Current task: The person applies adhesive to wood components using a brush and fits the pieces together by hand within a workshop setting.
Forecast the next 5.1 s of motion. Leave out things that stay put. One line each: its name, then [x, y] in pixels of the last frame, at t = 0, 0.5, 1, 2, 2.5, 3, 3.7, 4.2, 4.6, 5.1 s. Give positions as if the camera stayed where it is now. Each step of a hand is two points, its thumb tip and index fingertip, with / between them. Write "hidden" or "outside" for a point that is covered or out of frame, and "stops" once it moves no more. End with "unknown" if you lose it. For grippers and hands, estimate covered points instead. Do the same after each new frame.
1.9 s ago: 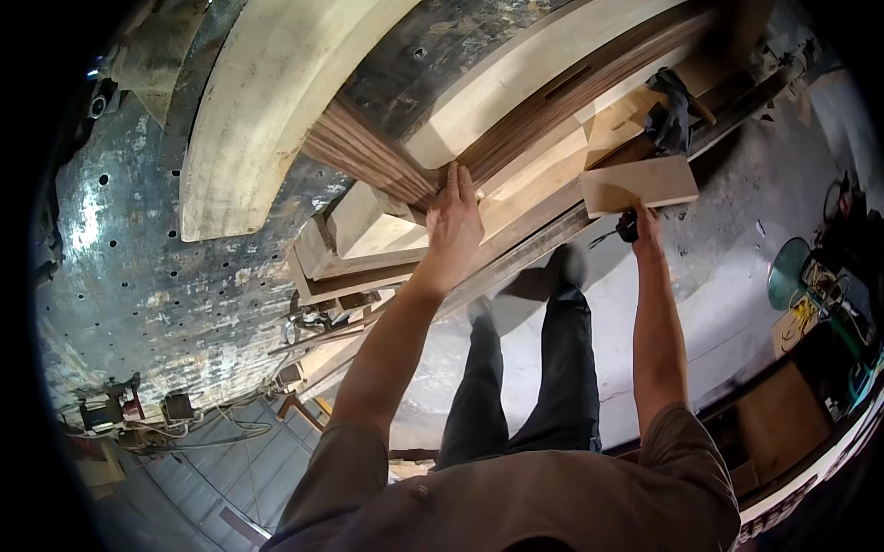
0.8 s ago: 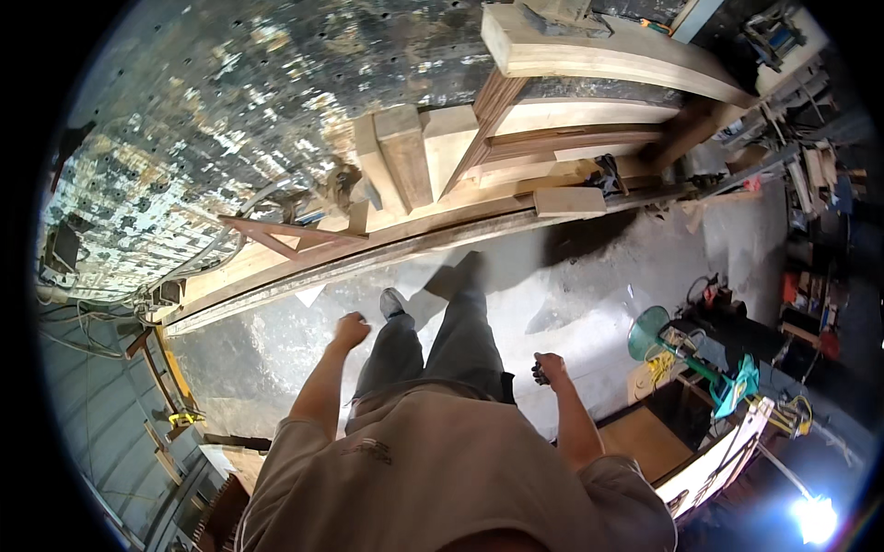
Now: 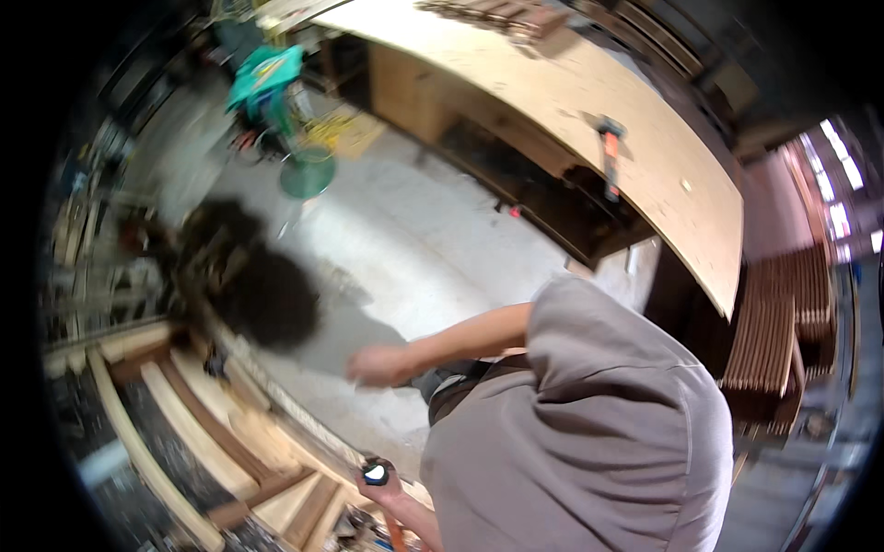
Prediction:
green and black tape measure: [376, 473] [431, 470] [483, 447] [403, 428] [399, 405] [421, 401] [512, 390] [529, 528] [575, 551] hidden
rubber mallet with orange handle: [610, 149] [610, 149] [597, 134] [236, 473] [236, 478] [239, 447] [314, 407] outside outside outside
left hand: [356, 468]/[362, 463] [432, 461]/[438, 461] [482, 445]/[479, 443] [394, 424]/[398, 423] [389, 402]/[394, 398] [410, 400]/[414, 396] [524, 401]/[518, 402] [535, 539]/[525, 541] outside outside
right hand: [365, 386]/[356, 381] [613, 192]/[620, 195] [573, 160]/[575, 159] [248, 441]/[243, 431] [245, 441]/[239, 433] [261, 400]/[257, 393] [315, 363]/[308, 353] [465, 542]/[461, 544] outside outside

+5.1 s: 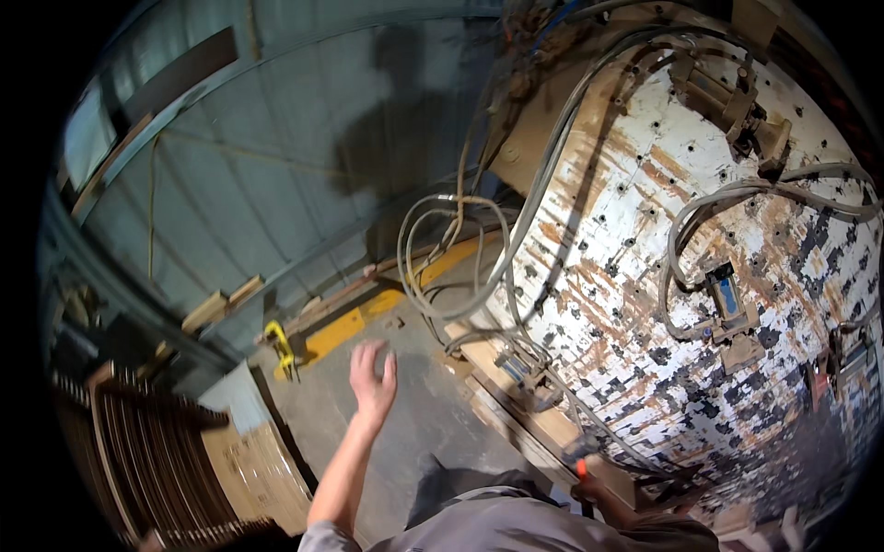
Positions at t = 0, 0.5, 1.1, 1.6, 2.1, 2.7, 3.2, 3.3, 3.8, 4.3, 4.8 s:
green and black tape measure: hidden hidden hidden hidden hidden hidden hidden hidden [476, 541] outside outside
rubber mallet with orange handle: [581, 469] [508, 492] [421, 462] [403, 452] [416, 450] [404, 452] [363, 476] [369, 489] outside outside outside
left hand: [395, 357]/[389, 347] [481, 61]/[479, 43] [517, 35]/[517, 26] [517, 35]/[519, 21] [521, 27]/[523, 12] [520, 32]/[523, 17] [480, 194]/[491, 195] [483, 273]/[484, 280] outside outside outside
right hand: [572, 490]/[575, 487] [495, 497]/[490, 500] [400, 448]/[400, 459] [379, 438]/[380, 448] [399, 442]/[398, 447] [385, 441]/[384, 447] [350, 458]/[345, 463] [359, 470]/[355, 475] [460, 543]/[478, 548] outside outside

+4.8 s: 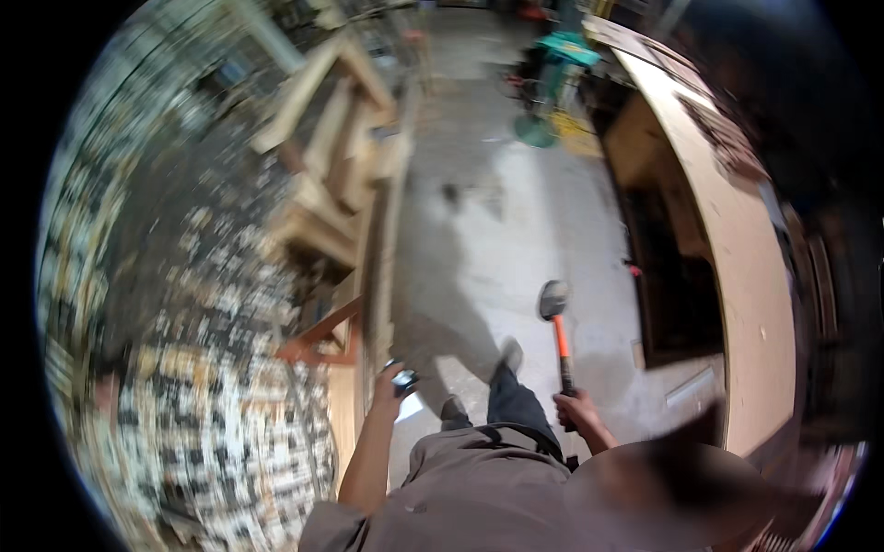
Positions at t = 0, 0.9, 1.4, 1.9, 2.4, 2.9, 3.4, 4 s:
green and black tape measure: [403, 381] [412, 258] [493, 150] [442, 115] [381, 134] [287, 184] [243, 202] [250, 187]
rubber mallet with orange handle: [561, 339] [707, 219] hidden hidden hidden hidden hidden hidden
left hand: [400, 365]/[405, 365] [402, 240]/[420, 245] [486, 140]/[488, 142] [451, 107]/[440, 120] [385, 128]/[384, 129] [287, 182]/[282, 184] [244, 194]/[238, 205] [248, 173]/[239, 182]
right hand: [557, 400]/[566, 405] [684, 234]/[685, 239] [504, 136]/[497, 139] [448, 109]/[445, 107] [387, 74]/[384, 74] [323, 77]/[322, 79] [312, 61]/[309, 60] [308, 62]/[305, 62]

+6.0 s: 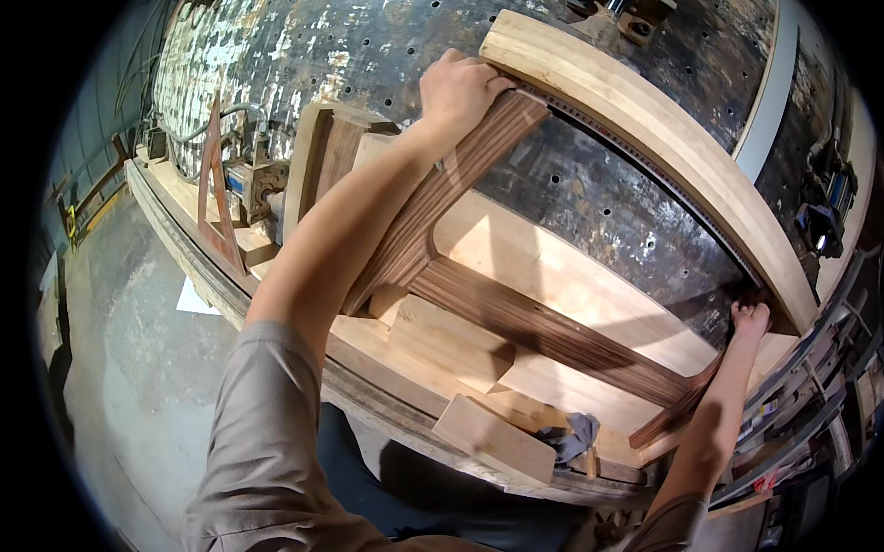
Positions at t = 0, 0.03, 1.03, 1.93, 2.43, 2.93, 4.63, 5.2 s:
green and black tape measure: [472, 80] [475, 81] [462, 78] [453, 69] [463, 76] [470, 79] hidden hidden
left hand: [508, 79]/[491, 78] [508, 80]/[491, 79] [502, 79]/[484, 74] [482, 71]/[469, 59] [506, 78]/[488, 74] [504, 81]/[487, 75] unknown

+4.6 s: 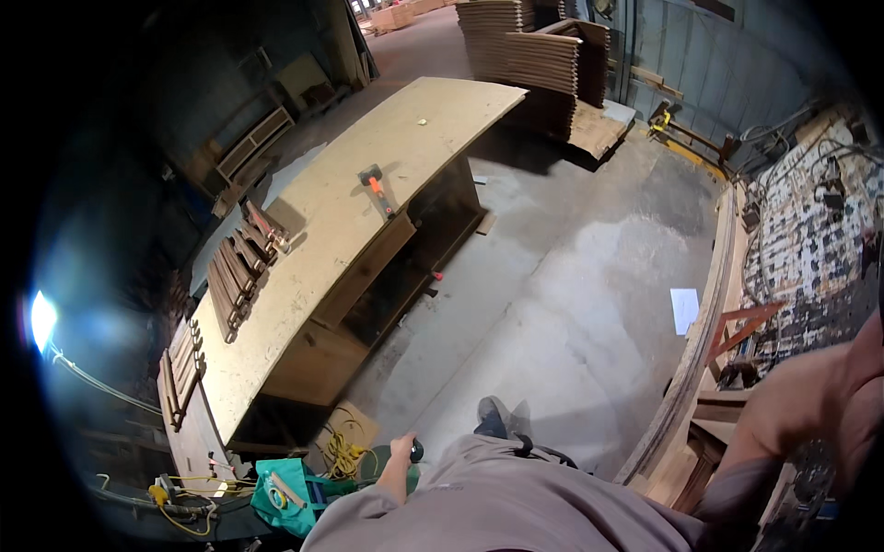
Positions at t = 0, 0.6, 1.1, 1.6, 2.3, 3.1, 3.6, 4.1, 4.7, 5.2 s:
green and black tape measure: [414, 450] hidden hidden hidden [350, 412] [301, 388] [249, 418] [215, 471] stops
left hand: [416, 433]/[414, 438] [408, 431]/[410, 437] [394, 364]/[397, 370] [451, 461]/[455, 466] [345, 405]/[351, 407] [299, 384]/[302, 388] [256, 414]/[253, 425] [224, 469]/[216, 473] [192, 422]/[186, 427] [186, 427]/[180, 430]
right hand: [840, 187]/[845, 136] [707, 57]/[718, 42] [675, 58]/[685, 46] [620, 35]/[627, 19] unknown

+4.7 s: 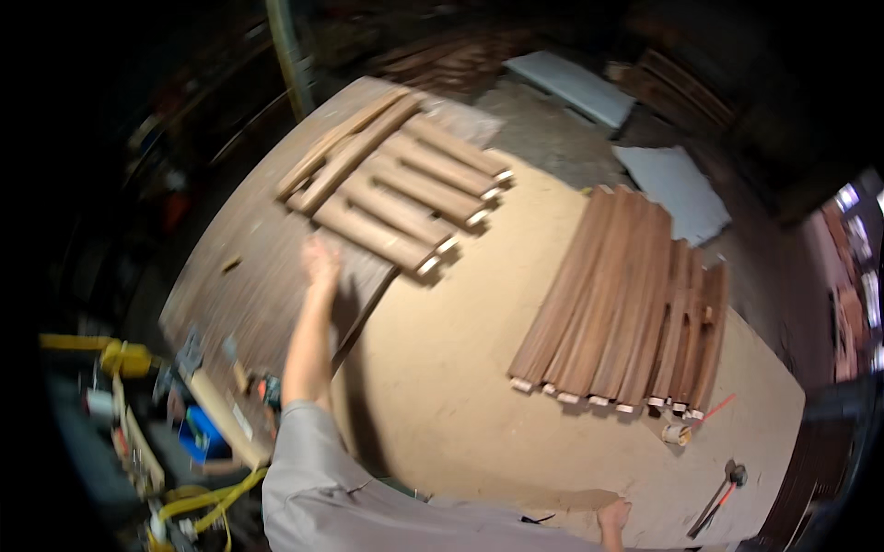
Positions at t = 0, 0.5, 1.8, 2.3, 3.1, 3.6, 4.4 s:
dark wooden leg with mortise: [356, 152] [364, 145] [600, 471] [609, 483] [605, 495] stops
dark wooden leg with mortise: [711, 335] [711, 335] [711, 335] [711, 335] [716, 324] [659, 412] [611, 480]
left hand: [337, 248]/[319, 233] [324, 202]/[311, 189] [523, 477]/[525, 464] [558, 487]/[563, 474] [559, 493]/[569, 479] [568, 495]/[576, 481] [584, 492]/[593, 460]
right hand: [606, 505]/[618, 503] [607, 508]/[614, 511] [648, 507]/[648, 507] [688, 447]/[697, 438] [717, 333]/[714, 328] [699, 468]/[698, 446] [614, 496]/[628, 466]

